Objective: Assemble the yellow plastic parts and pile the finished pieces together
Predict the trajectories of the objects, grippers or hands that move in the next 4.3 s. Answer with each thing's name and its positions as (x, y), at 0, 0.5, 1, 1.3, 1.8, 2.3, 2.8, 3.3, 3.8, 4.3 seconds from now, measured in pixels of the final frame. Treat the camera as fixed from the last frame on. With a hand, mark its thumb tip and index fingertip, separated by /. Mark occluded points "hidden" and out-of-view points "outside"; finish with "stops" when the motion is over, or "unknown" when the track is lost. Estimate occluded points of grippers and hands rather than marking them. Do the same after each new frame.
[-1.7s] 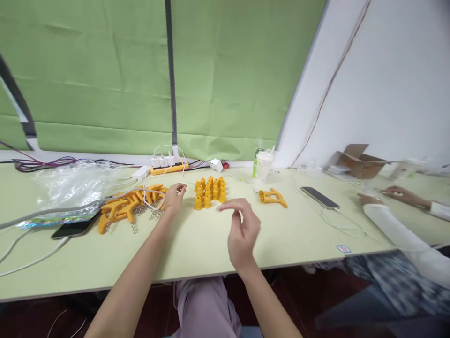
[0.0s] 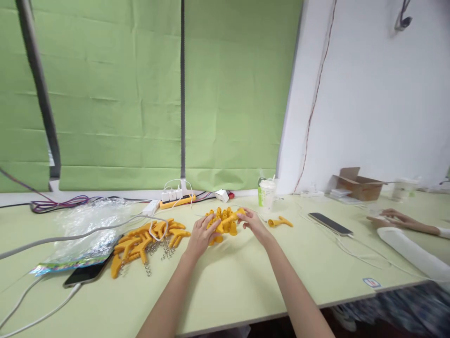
yellow corkscrew T-handle: (220, 223) (211, 227) (211, 221) (234, 203) (219, 212) (209, 225) (216, 218) (210, 227) (206, 220) (179, 205)
yellow plastic corkscrew sleeve: (238, 215) (227, 229) (228, 223) (243, 215) (232, 220) (228, 228) (228, 227) (225, 236) (228, 226) (236, 221)
left hand: (214, 231)/(218, 222) (211, 221)/(210, 228) (205, 214)/(205, 210) (210, 245)/(208, 230) (207, 227)/(202, 210) (209, 222)/(210, 216) (206, 217)/(208, 207) (209, 221)/(208, 210) (207, 222)/(210, 214) (180, 201)/(176, 197)
right hand: (236, 215)/(237, 212) (228, 225)/(229, 226) (228, 223)/(225, 218) (247, 215)/(244, 211) (236, 219)/(233, 214) (223, 231)/(221, 224) (229, 221)/(224, 225) (219, 235)/(220, 241) (224, 228)/(224, 222) (232, 223)/(232, 219)

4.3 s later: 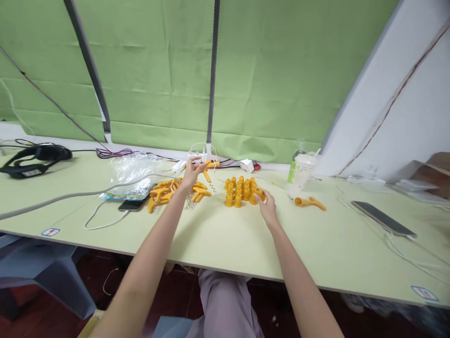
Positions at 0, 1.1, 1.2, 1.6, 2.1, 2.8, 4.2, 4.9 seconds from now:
yellow plastic corkscrew sleeve: (259, 194) (253, 203) stops
yellow corkscrew T-handle: (316, 203) (316, 203) (316, 203) (316, 205) (292, 202) (225, 188) (215, 172) (193, 185)
yellow plastic corkscrew sleeve: (302, 202) (302, 202) (302, 202) (299, 203) (297, 191) (247, 193) (260, 190) (255, 206)
left hand: (204, 164)/(201, 160) (215, 182)/(216, 179) (213, 184)/(215, 181) (214, 188)/(218, 187) (220, 186)/(221, 178) (224, 179)/(227, 176) (212, 173)/(211, 181) (195, 180)/(191, 183)
right hand: (255, 195)/(256, 191) (247, 209)/(250, 200) (246, 210)/(250, 202) (291, 207)/(290, 193) (293, 191)/(294, 186) (243, 197)/(249, 192) (257, 191)/(260, 184) (254, 211)/(256, 204)

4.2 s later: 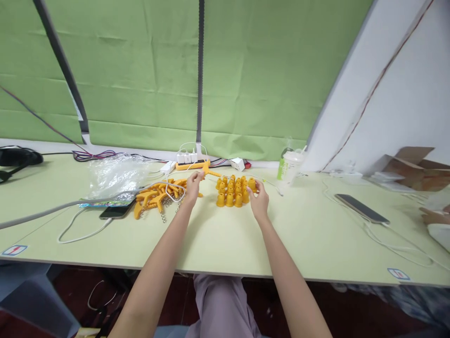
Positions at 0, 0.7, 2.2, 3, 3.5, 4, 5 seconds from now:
yellow corkscrew T-handle: (205, 170) (183, 185) hidden hidden hidden hidden hidden
yellow plastic corkscrew sleeve: (252, 186) (248, 202) hidden (246, 205) stops
left hand: (203, 171)/(202, 180) (185, 179)/(182, 183) (207, 191)/(209, 193) (205, 198)/(207, 197) (205, 197)/(206, 196) (206, 197)/(207, 196) (201, 195)/(201, 192)
right hand: (249, 186)/(252, 179) (246, 207)/(248, 200) (257, 203)/(245, 200) (263, 201)/(263, 202) (257, 202)/(257, 202) (258, 202)/(257, 202) (256, 200)/(255, 199)

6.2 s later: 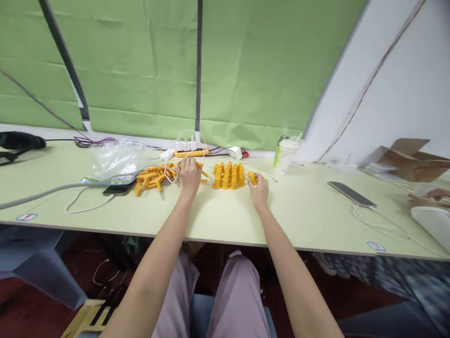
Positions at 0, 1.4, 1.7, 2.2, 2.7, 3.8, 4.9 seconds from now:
yellow plastic corkscrew sleeve: (252, 177) (237, 164) (234, 165) (227, 167) stops
yellow corkscrew T-handle: (199, 171) (204, 156) (201, 160) (206, 164) stops
left hand: (201, 165)/(197, 163) (207, 155)/(208, 159) (203, 157)/(205, 160) (209, 159)/(210, 162) stops
right hand: (249, 179)/(251, 174) (238, 167)/(238, 163) (235, 167)/(236, 161) (228, 168)/(231, 164) stops

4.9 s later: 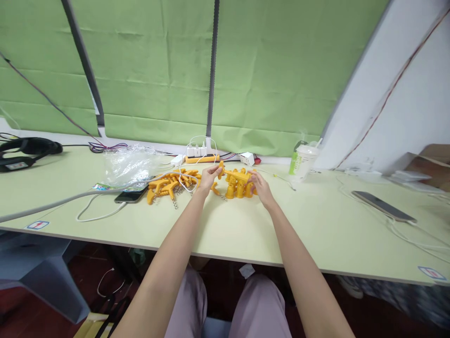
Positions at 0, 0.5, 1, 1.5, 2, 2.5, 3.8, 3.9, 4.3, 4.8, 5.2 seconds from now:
yellow plastic corkscrew sleeve: hidden hidden hidden hidden hidden hidden (257, 189) (257, 189) (258, 190) (248, 179) (247, 176)
yellow plastic corkscrew sleeve: (244, 177) (243, 174) (243, 175) (242, 177) (242, 176) (242, 177) (293, 194) stops
yellow corkscrew T-handle: (221, 170) (221, 170) (221, 171) (221, 173) (221, 173) (221, 173) (276, 185) stops
yellow corkscrew T-handle: (214, 189) (214, 189) (214, 189) (214, 189) (214, 189) (214, 189) (210, 186) (209, 181) (211, 170) (214, 171) (215, 171)
left hand: (224, 167)/(225, 166) (225, 167)/(225, 167) (226, 168)/(226, 167) (225, 167)/(226, 171) (222, 167)/(223, 172) (223, 166)/(223, 172) (211, 191)/(212, 188) (211, 188)/(211, 185) (216, 169)/(214, 165) stops
right hand: (248, 176)/(247, 173) (247, 176)/(248, 175) (245, 178)/(246, 175) (245, 177)/(246, 178) (244, 179)/(246, 176) (243, 180)/(247, 176) (276, 184)/(278, 179) (265, 186)/(266, 180) (258, 188)/(261, 187) (247, 180)/(244, 173) (249, 179)/(244, 172)

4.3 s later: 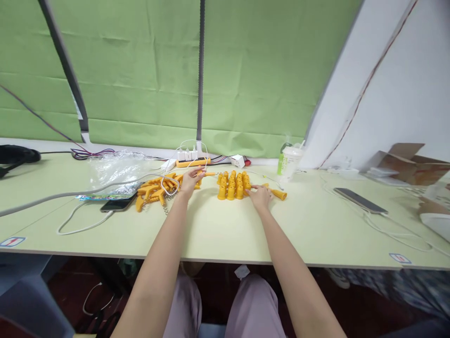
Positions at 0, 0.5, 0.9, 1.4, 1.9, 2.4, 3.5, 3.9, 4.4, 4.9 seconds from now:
yellow plastic corkscrew sleeve: (247, 191) (237, 180) (236, 178) (232, 183) (230, 181) stops
yellow corkscrew T-handle: (200, 174) (202, 174) (203, 174) (211, 177) (209, 175) stops
left hand: (206, 173)/(204, 168) (206, 171)/(202, 166) (208, 170)/(204, 166) (217, 174)/(215, 175) (215, 172)/(212, 174) (213, 171)/(210, 172) stops
right hand: (248, 189)/(251, 187) (236, 182)/(233, 175) (238, 181)/(233, 174) (231, 183)/(234, 180) (234, 180)/(232, 179) (232, 181)/(231, 184) (236, 178)/(235, 175) (233, 182)/(234, 173) (232, 184)/(235, 172) (236, 180)/(236, 176)

